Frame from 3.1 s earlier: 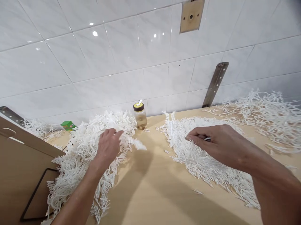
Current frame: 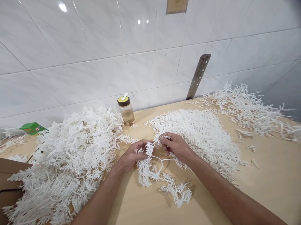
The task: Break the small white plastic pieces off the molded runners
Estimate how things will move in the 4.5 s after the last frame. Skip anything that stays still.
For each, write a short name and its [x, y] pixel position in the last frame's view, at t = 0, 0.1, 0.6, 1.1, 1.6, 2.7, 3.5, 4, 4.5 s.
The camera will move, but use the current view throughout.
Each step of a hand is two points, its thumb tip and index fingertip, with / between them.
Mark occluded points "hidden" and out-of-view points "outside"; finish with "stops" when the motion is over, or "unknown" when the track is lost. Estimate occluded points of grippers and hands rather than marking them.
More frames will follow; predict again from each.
left hand: [148, 158]/[153, 143] [145, 155]/[150, 139] [153, 148]/[151, 151] [152, 144]/[149, 149] [152, 144]/[147, 151] [153, 147]/[147, 153] [150, 143]/[145, 152] [151, 145]/[148, 152] [153, 147]/[148, 155]
right hand: [160, 137]/[161, 142] [158, 138]/[159, 142] [156, 142]/[156, 148] [157, 142]/[156, 147] [155, 144]/[154, 146] [158, 146]/[158, 150] [163, 140]/[163, 141] [157, 146]/[153, 145] [157, 146]/[155, 148]

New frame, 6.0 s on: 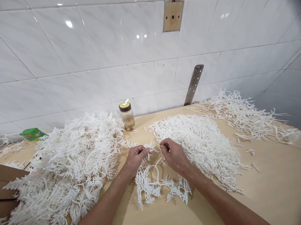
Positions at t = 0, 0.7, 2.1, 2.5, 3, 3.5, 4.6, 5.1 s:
white branched plastic runner with small pieces: [158, 179] [158, 180] [160, 181] [160, 180] [161, 181] stops
left hand: [151, 148]/[147, 156] [153, 150]/[149, 158] [155, 152]/[150, 160] [152, 148]/[149, 156] [154, 150]/[151, 158] stops
right hand: [162, 146]/[159, 146] [157, 150]/[155, 150] [162, 146]/[161, 150] [163, 147]/[158, 147] [158, 151]/[154, 153] [159, 152]/[158, 156] [158, 149]/[157, 152] [170, 141]/[169, 144]

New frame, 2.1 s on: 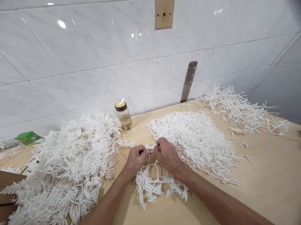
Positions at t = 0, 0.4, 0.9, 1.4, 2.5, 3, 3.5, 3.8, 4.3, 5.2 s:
left hand: [152, 150]/[147, 157] [148, 145]/[146, 154] [151, 148]/[148, 155] [152, 149]/[150, 157] [151, 149]/[150, 157] [150, 148]/[149, 157] [151, 147]/[150, 151] [150, 147]/[149, 154] [148, 146]/[147, 152] [151, 149]/[151, 155]
right hand: [159, 143]/[158, 147] [159, 144]/[154, 144] [154, 149]/[151, 150] [156, 149]/[155, 153] [155, 147]/[154, 150] [166, 138]/[166, 141] [150, 149]/[150, 150] [151, 148]/[152, 150] [153, 148]/[154, 150] [152, 151]/[156, 158]

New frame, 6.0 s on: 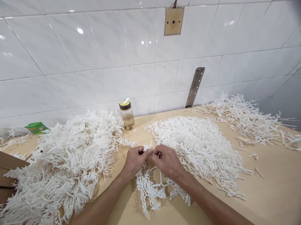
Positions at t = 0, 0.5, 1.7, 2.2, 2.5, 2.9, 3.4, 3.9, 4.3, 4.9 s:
left hand: [152, 150]/[141, 158] [149, 147]/[142, 156] [153, 147]/[145, 157] [148, 144]/[143, 153] [149, 145]/[145, 155] [151, 146]/[142, 155] [151, 149]/[139, 156] [160, 158]/[150, 159] [152, 150]/[149, 150] [151, 147]/[146, 151]
right hand: [155, 155]/[155, 160] [155, 148]/[157, 154] [154, 152]/[153, 156] [153, 152]/[151, 155] [153, 150]/[152, 148] [152, 154]/[149, 156] [157, 154]/[156, 156] [157, 151]/[158, 156] [155, 151]/[158, 157] [152, 156]/[154, 160]

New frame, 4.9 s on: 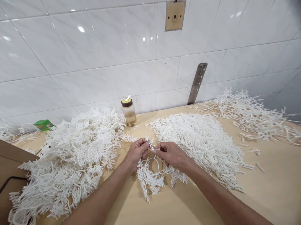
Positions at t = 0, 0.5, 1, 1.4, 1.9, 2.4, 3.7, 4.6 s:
left hand: [152, 142]/[148, 146] [161, 151]/[156, 155] [162, 153]/[158, 158] [161, 153]/[157, 160] [161, 151]/[156, 158] [161, 151]/[155, 157] [158, 150]/[154, 155] [157, 152]/[153, 156]
right hand: [154, 151]/[155, 155] [157, 146]/[154, 143] [159, 148]/[156, 151] [160, 149]/[159, 154] [160, 147]/[158, 151] [161, 148]/[158, 151] [159, 149]/[157, 151] [159, 149]/[156, 152]

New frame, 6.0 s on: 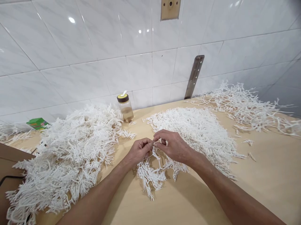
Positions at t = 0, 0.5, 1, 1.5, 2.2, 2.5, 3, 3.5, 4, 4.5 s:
left hand: [155, 142]/[153, 148] [156, 142]/[153, 149] [154, 141]/[154, 145] [153, 139]/[150, 143] [154, 140]/[149, 143] [154, 140]/[150, 144] [154, 142]/[150, 145] [155, 142]/[150, 148] stops
right hand: [156, 143]/[154, 143] [157, 142]/[156, 145] [171, 128]/[170, 131] [153, 142]/[152, 142] [152, 143]/[153, 145] [153, 144]/[154, 147] stops

